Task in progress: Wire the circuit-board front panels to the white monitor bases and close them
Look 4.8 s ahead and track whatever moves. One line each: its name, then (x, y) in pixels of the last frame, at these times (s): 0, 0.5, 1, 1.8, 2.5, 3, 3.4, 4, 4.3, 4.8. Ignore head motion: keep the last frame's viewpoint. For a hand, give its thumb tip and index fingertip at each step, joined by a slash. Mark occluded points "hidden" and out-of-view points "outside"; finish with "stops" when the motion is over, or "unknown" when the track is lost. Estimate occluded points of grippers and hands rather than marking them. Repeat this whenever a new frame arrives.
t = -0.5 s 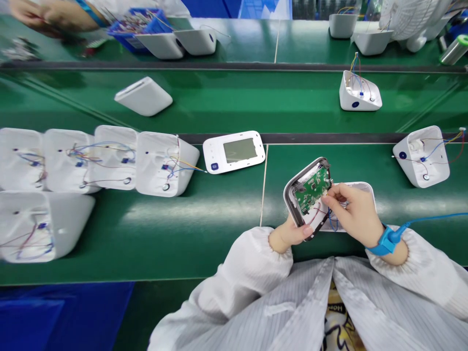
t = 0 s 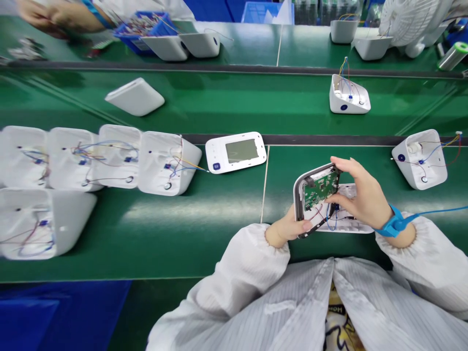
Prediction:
white front panel with circuit board: (317, 198) (343, 190) (322, 187) (324, 186) (331, 191) (329, 197) (333, 195) (339, 192) stops
white monitor base with wires: (349, 96) (349, 96) (349, 96) (349, 96) (349, 96) (285, 101) (387, 154) (395, 164) stops
right hand: (324, 197)/(329, 161) (334, 209)/(327, 217) (336, 188)/(338, 190) (333, 189)/(334, 196) (337, 160)/(336, 159) (289, 121)/(290, 121) (373, 173)/(377, 177) (337, 201)/(335, 200) (342, 205)/(338, 209) (340, 209)/(336, 211)

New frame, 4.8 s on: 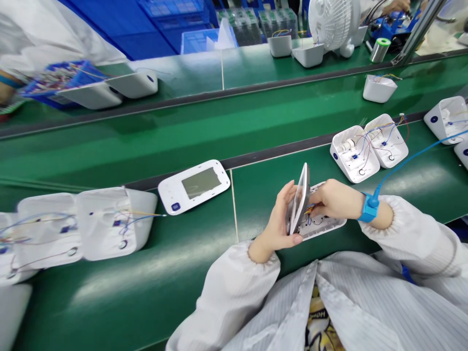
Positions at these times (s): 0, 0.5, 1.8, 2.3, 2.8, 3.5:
white front panel with circuit board: (298, 199) (313, 200) (288, 215) (282, 216) (273, 230) (253, 223)
left hand: (302, 243)/(294, 183) (310, 244)/(297, 189) (294, 190)/(266, 165) (288, 171)/(279, 161) (321, 224)/(296, 176) (321, 235)/(312, 194)
right hand: (311, 212)/(308, 215) (312, 195)/(311, 198) (313, 207)/(306, 183) (306, 178)/(307, 175) (318, 187)/(319, 174) (298, 246)/(274, 219)

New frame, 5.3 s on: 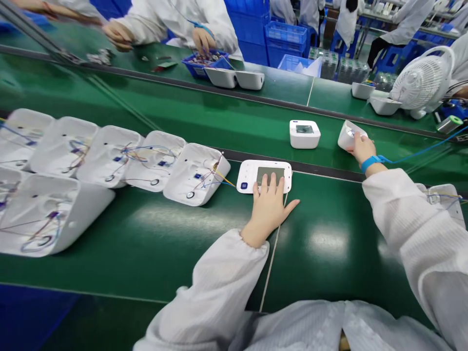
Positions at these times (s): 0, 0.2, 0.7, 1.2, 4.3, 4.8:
white front panel with circuit board: (265, 177) (266, 192) (265, 202) (264, 210) (342, 243) (367, 273)
white monitor base with wires: (352, 137) (355, 178) (362, 247) (366, 249) stops
left hand: (296, 198)/(284, 178) (281, 212)/(280, 208) (296, 217)/(292, 205) (287, 223)/(274, 191) (346, 265)/(351, 237) (360, 258)/(364, 248)
right hand: (357, 127)/(350, 139) (382, 176)/(377, 189) (372, 223)/(374, 220) (377, 251)/(364, 250) (358, 241)/(371, 205) (391, 227)/(383, 204)

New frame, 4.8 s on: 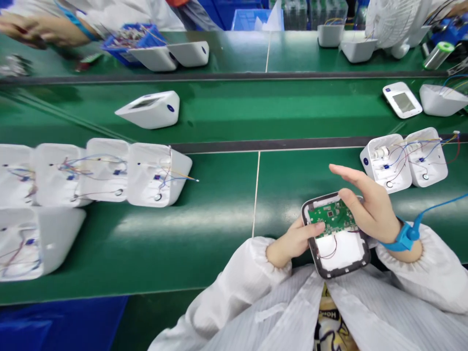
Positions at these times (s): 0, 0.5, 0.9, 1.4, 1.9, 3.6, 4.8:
white front panel with circuit board: (336, 235) (320, 219) (315, 214) (313, 211) (308, 207) (312, 209) (313, 211)
left hand: (324, 224)/(335, 213) (293, 209)/(325, 206) (299, 228)/(336, 210) (300, 226)/(326, 206) (307, 235)/(322, 204) (316, 238)/(330, 219) (315, 238)/(331, 230)
right hand: (346, 187)/(335, 164) (328, 218)/(325, 175) (341, 210)/(345, 177) (360, 238)/(361, 242) (320, 230)/(319, 228) (319, 221)/(319, 229) (316, 218)/(320, 225)

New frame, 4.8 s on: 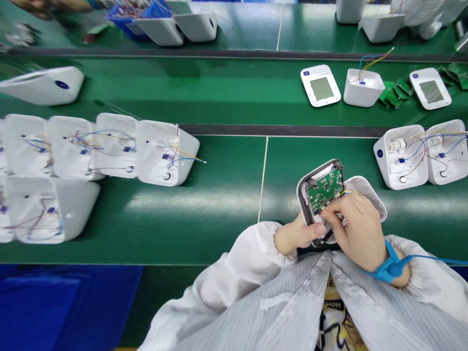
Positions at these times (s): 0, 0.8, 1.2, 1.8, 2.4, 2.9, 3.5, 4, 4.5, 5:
white front panel with circuit board: (321, 202) (327, 205) (330, 207) (337, 193) (335, 197) (336, 195) (344, 195) (346, 192) (335, 197) (333, 197)
white front panel with circuit board: (320, 85) (320, 85) (320, 85) (275, 81) (217, 124) (244, 154) stops
white monitor base with wires: (363, 88) (363, 88) (363, 88) (363, 88) (363, 88) (363, 88) hidden hidden (91, 211) (91, 211)
right hand: (324, 208)/(327, 216) (325, 208)/(328, 208) (325, 207)/(335, 165) (349, 196)/(350, 187) (347, 202)/(353, 199) (345, 202)/(355, 202) (354, 204)/(359, 198) (355, 200)/(359, 191) (345, 201)/(352, 202) (343, 201)/(347, 202)

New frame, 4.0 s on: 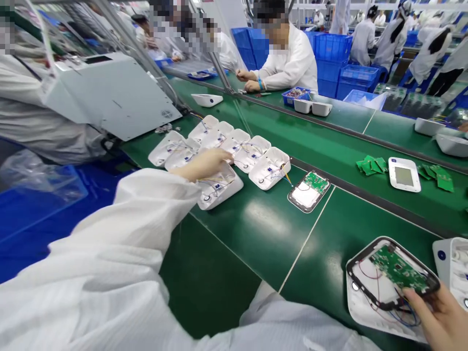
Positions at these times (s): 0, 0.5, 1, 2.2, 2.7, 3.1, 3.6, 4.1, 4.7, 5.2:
white front panel with circuit board: (392, 273) (383, 271) (384, 271) (390, 272) (385, 270) (387, 271) (380, 273) (376, 269) (377, 260) (377, 261)
white front panel with circuit board: (404, 175) (404, 175) hidden (333, 240) (306, 184) (305, 188) stops
right hand: (403, 288)/(407, 281) (395, 282)/(400, 288) (396, 280)/(398, 285) (398, 286)/(405, 282) (399, 283)/(404, 283) (397, 283)/(404, 285) (381, 310)/(367, 300) (387, 256)/(390, 254) (378, 257)/(375, 261) (379, 258)/(378, 267)

